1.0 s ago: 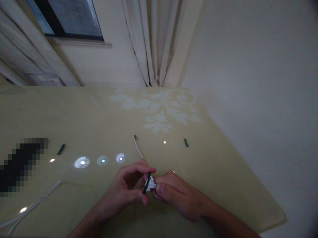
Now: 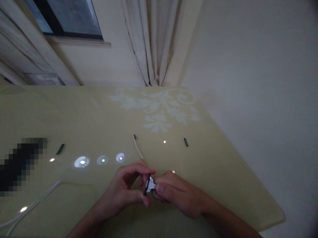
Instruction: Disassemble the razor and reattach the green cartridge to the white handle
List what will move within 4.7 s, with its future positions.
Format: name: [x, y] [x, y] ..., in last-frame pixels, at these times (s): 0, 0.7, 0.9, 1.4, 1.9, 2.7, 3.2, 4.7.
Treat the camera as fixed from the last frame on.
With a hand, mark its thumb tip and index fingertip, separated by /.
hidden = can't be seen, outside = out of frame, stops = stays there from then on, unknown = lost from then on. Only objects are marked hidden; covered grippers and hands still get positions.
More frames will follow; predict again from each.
white and black razor handle: [154, 186] [154, 185] [154, 185] [154, 187] [155, 187] [155, 185] [155, 184] [191, 135]
green razor cartridge: [147, 184] [148, 183] [148, 183] [148, 186] [149, 185] [148, 183] [149, 183] [189, 130]
left hand: [150, 208]/[152, 173] [153, 204]/[155, 172] [153, 205]/[155, 172] [153, 206]/[155, 174] [153, 207]/[156, 173] [151, 203]/[154, 173] [152, 200]/[154, 172] [170, 185]/[173, 182]
right hand: [157, 186]/[166, 201] [156, 186]/[166, 201] [156, 186]/[165, 201] [155, 189]/[166, 200] [154, 191]/[164, 202] [156, 187]/[164, 199] [157, 186]/[166, 197] [190, 136]/[190, 135]

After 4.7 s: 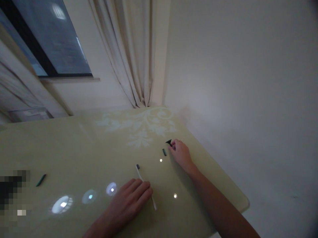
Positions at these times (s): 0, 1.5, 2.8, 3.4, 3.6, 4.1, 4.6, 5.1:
white and black razor handle: [171, 145] [169, 155] stops
green razor cartridge: [164, 152] hidden [137, 180] [138, 179] [139, 181] [136, 184] [130, 181] [130, 181]
white toothbrush with dark bristles: [145, 184] [175, 148] [153, 164] [149, 168] [149, 168] [147, 171] [141, 172] [143, 171]
left hand: [147, 194]/[152, 192] [168, 165]/[173, 161] [137, 183]/[135, 173] [136, 184]/[131, 170] [134, 184]/[132, 169] [136, 186]/[134, 173] [131, 182]/[127, 171] [131, 183]/[128, 171]
right hand: [170, 147]/[171, 146] [171, 141]/[171, 152] [144, 168]/[147, 173] [137, 177]/[141, 179] [137, 177]/[141, 179] [134, 181]/[140, 183] [143, 171]/[137, 167] [143, 173]/[137, 167]

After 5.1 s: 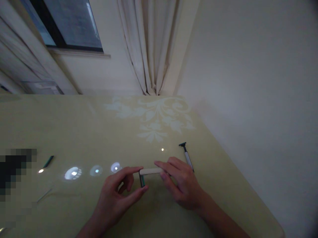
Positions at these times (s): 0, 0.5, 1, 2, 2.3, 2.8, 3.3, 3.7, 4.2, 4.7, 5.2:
white toothbrush with dark bristles: [156, 171] [151, 177] [150, 176] [155, 172] [153, 177] [157, 175] [156, 175] [156, 171] [157, 168] [156, 170] [153, 176]

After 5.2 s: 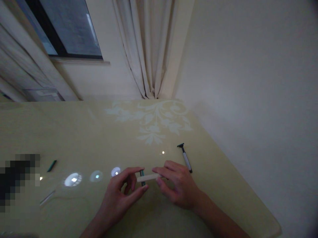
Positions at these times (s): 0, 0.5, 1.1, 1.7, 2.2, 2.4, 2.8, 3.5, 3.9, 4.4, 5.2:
white toothbrush with dark bristles: [153, 177] [156, 173] [157, 172] [157, 173] [156, 171] [153, 175] [158, 171] [157, 174] [153, 178] [157, 171] [154, 173]

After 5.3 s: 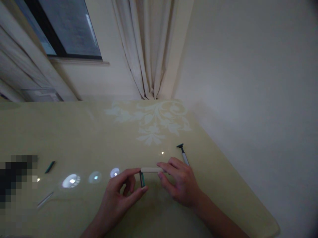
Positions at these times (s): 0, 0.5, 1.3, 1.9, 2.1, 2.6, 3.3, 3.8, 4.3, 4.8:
white toothbrush with dark bristles: [156, 170] [153, 174] [152, 178] [152, 176] [155, 174] [152, 182] [154, 179] [153, 178] [157, 171] [152, 178]
right hand: [159, 174]/[155, 168] [158, 176]/[154, 169] [157, 179]/[153, 173] [157, 179]/[153, 172] [158, 179]/[154, 172] [158, 181]/[154, 173] [159, 181]/[154, 172] [158, 179]/[155, 171] stops

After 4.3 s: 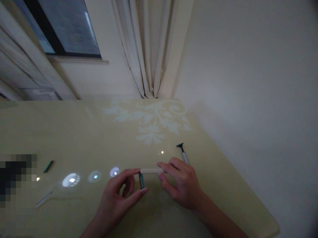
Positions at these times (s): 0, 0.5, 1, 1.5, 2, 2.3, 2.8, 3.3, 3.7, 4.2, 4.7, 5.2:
white toothbrush with dark bristles: [156, 171] [151, 178] [154, 175] [153, 176] [150, 180] [151, 179] [155, 175] [151, 183] [151, 182] [155, 173] [151, 177] [155, 172]

